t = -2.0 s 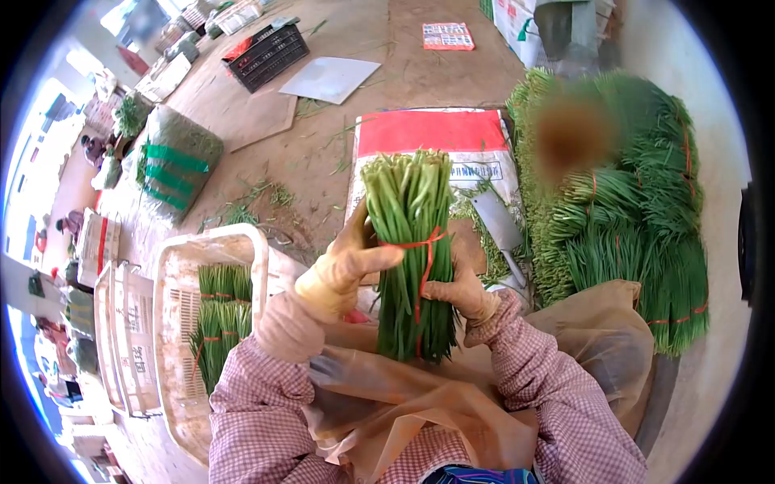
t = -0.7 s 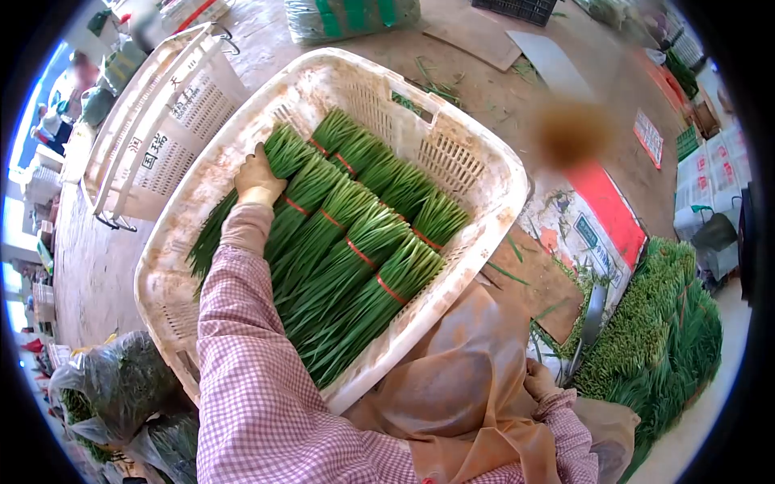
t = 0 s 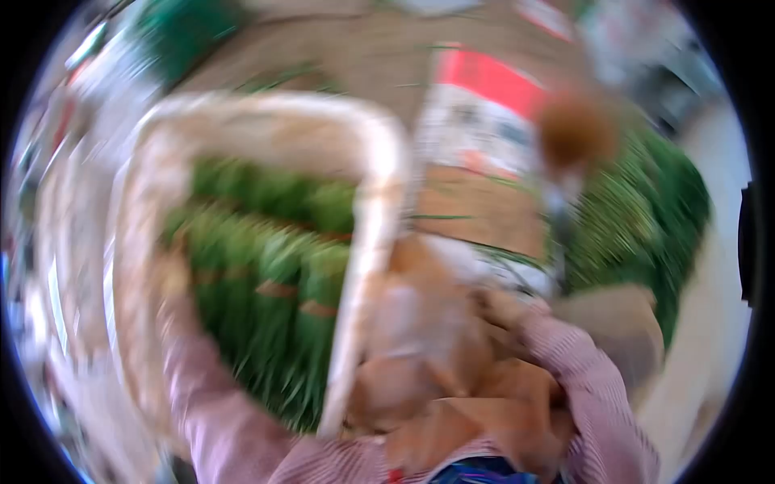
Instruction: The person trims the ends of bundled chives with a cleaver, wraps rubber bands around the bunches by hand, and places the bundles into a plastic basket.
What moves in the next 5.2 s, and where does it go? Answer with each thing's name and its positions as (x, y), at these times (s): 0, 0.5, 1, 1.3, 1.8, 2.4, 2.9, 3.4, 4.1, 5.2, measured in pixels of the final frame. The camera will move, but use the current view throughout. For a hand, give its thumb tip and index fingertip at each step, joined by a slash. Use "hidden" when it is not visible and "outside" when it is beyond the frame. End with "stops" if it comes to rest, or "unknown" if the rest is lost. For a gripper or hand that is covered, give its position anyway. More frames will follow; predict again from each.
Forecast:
chive bundle tied with red string: (663, 250) (663, 250) (663, 250) (663, 250) (657, 274) (677, 244) (600, 222) (585, 224) (504, 214) (440, 212)
steel cleaver: (561, 230) (561, 230) (561, 230) (561, 230) (561, 230) (561, 230) (561, 230) (561, 230) (561, 230) (528, 211)
left hand: (183, 243)/(159, 242) (191, 235)/(156, 222) (517, 212)/(486, 152) (589, 234)/(582, 209) (620, 256)/(618, 226) (716, 255)/(698, 228) (660, 273)/(654, 210) (635, 246)/(647, 168) (555, 233)/(542, 167) (489, 235)/(479, 186)
right hand: (476, 310)/(467, 296) (578, 292)/(569, 271) (667, 274)/(665, 273) (669, 252)/(663, 268) (674, 277)/(673, 276) (677, 306)/(701, 268) (610, 285)/(619, 206) (591, 268)/(608, 216) (545, 250)/(524, 215) (534, 245)/(535, 249)

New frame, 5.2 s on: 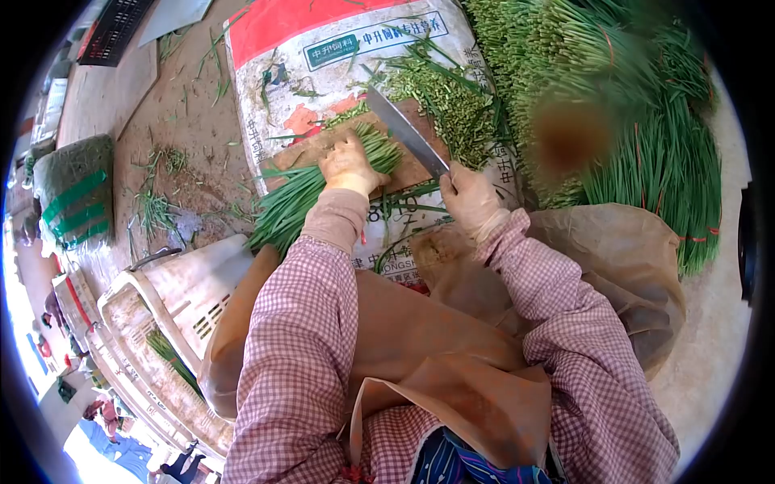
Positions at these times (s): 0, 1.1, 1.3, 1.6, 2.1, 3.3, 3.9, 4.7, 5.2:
chive bundle tied with red string: (322, 184) (321, 187) (319, 184) (329, 182) (331, 161) (298, 417) (331, 394) (325, 368) (322, 376)
steel cleaver: (408, 134) (380, 121) (393, 134) (373, 114) (481, 117) hidden hidden hidden (471, 165)
left hand: (386, 182)/(345, 131) (385, 169)/(355, 143) (383, 172)/(356, 147) (380, 190)/(352, 122) (342, 162)/(283, 112) outside/(246, 431) (374, 473)/(269, 384) (367, 451)/(288, 352) (363, 451)/(282, 378)
right hand: (441, 177)/(449, 179) (406, 147)/(416, 150) (424, 167)/(429, 172) (403, 141)/(411, 144) (412, 158)/(438, 88) unknown

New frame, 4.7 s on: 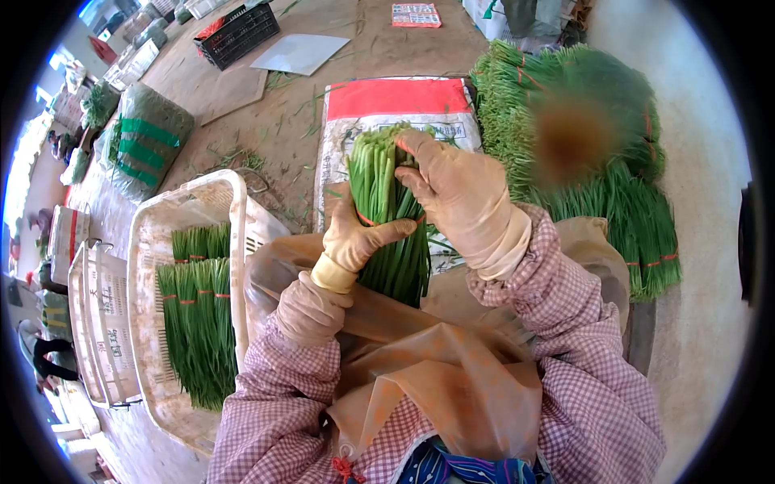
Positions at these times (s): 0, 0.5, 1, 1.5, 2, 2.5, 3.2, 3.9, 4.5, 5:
chive bundle tied with red string: (389, 212) (390, 207) (405, 211) (400, 236) (394, 239) (416, 234) (411, 217) (411, 210) (399, 205) (395, 208)
left hand: (414, 227)/(385, 179) (414, 221)/(387, 172) (406, 217)/(396, 170) (378, 195)/(367, 149) (361, 196)/(357, 177) (290, 155)/(307, 163) (428, 235)/(405, 184) (444, 236)/(407, 183) (423, 225)/(385, 185) (418, 202)/(375, 165)
right hand: (404, 173)/(405, 146) (439, 118)/(438, 118) (402, 262)/(424, 171) (405, 278)/(408, 213) (403, 280)/(408, 222) (424, 272)/(425, 211) (463, 212)/(466, 176) (493, 160)/(490, 157) (433, 155)/(439, 154) (397, 257)/(419, 191)

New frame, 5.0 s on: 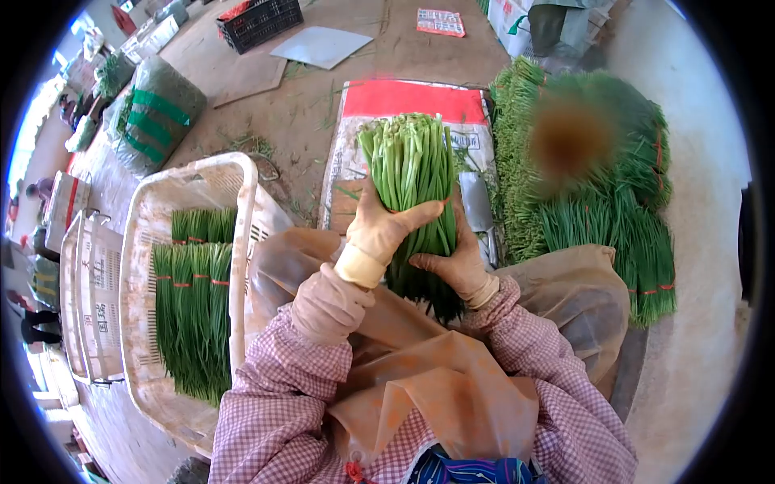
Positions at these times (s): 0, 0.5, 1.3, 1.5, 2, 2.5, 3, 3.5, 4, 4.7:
chive bundle tied with red string: (414, 212) (371, 195) (339, 199) (332, 197) (347, 213) (335, 228) (332, 226) (332, 226) (357, 197) (353, 239)
left hand: (441, 209)/(397, 166) (374, 201)/(359, 147) (234, 165)/(264, 128) (237, 165)/(269, 130) (225, 170)/(261, 128) (211, 186)/(276, 131) (209, 186)/(274, 128) (213, 181)/(265, 126) (229, 161)/(259, 135) (254, 290)/(262, 255)
right hand: (411, 262)/(439, 197) (392, 268)/(438, 179) (436, 268)/(440, 277) (398, 250)/(407, 255) (542, 189)/(536, 187) (517, 245)/(506, 240) (415, 270)/(421, 259) (533, 230)/(533, 212) (531, 218)/(537, 190) (457, 235)/(436, 181)

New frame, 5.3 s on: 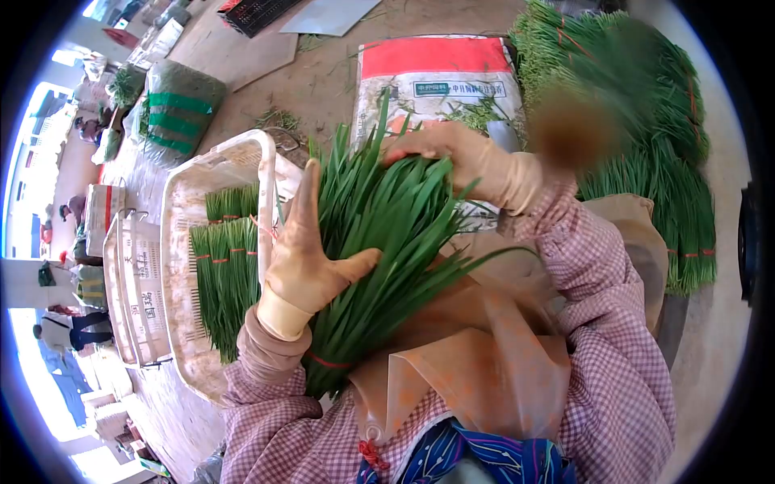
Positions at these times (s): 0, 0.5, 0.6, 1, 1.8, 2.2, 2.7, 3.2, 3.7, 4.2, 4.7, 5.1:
chive bundle tied with red string: (369, 254) (349, 243) (341, 243) (335, 253) (337, 255) (336, 257) (335, 259) (350, 257) (304, 251) (383, 249) stops
left hand: (371, 254)/(310, 165) (343, 257)/(317, 198) (328, 258)/(310, 199) (317, 257)/(306, 206) (309, 266)/(300, 216) (315, 270)/(313, 218) (329, 269)/(326, 230) (327, 266)/(324, 224) (269, 278)/(252, 223) (186, 355)/(186, 326) (355, 236)/(310, 171) (357, 239)/(326, 188)
right hand: (415, 173)/(389, 162) (391, 281)/(376, 251) (386, 277)/(382, 245) (407, 262)/(405, 249) (406, 283)/(419, 270) (381, 277)/(357, 270) (341, 201)/(349, 190) (436, 153)/(438, 125) (401, 263)/(372, 227) (408, 233)/(394, 209) (481, 130)/(480, 125) (429, 303)/(457, 282)

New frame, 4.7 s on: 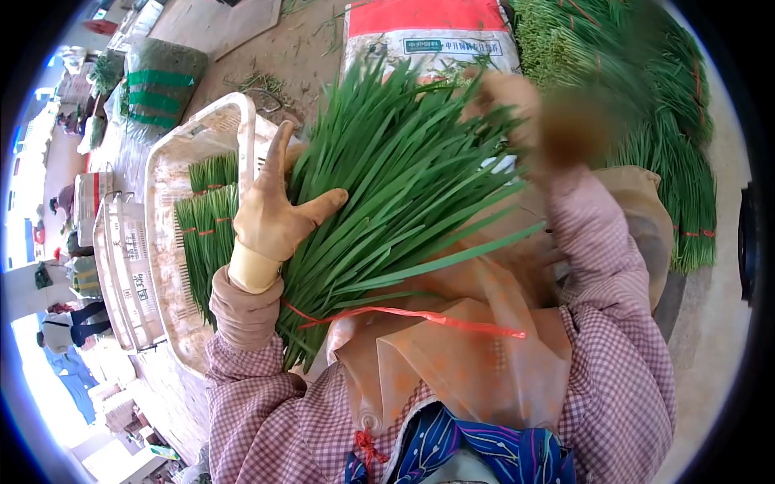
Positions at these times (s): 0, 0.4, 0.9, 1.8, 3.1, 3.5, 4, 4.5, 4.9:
chive bundle tied with red string: (369, 206) (371, 209) (355, 209) (335, 215) (308, 175) (328, 178) (325, 187) (333, 190) (327, 184)
left hand: (338, 196)/(288, 128) (341, 200)/(306, 146) (332, 201)/(295, 157) (315, 219)/(298, 170) (272, 287)/(223, 198) (307, 263)/(249, 186) (297, 271)/(258, 192) (300, 259)/(268, 179) (289, 253)/(255, 173)
right hand: (478, 83)/(476, 78) (421, 271)/(453, 245) (446, 183)/(439, 179) (406, 249)/(371, 192) (350, 183)/(331, 155) (538, 46)/(535, 29) (505, 109)/(492, 91) (408, 170)/(404, 156) (394, 214)/(409, 207)

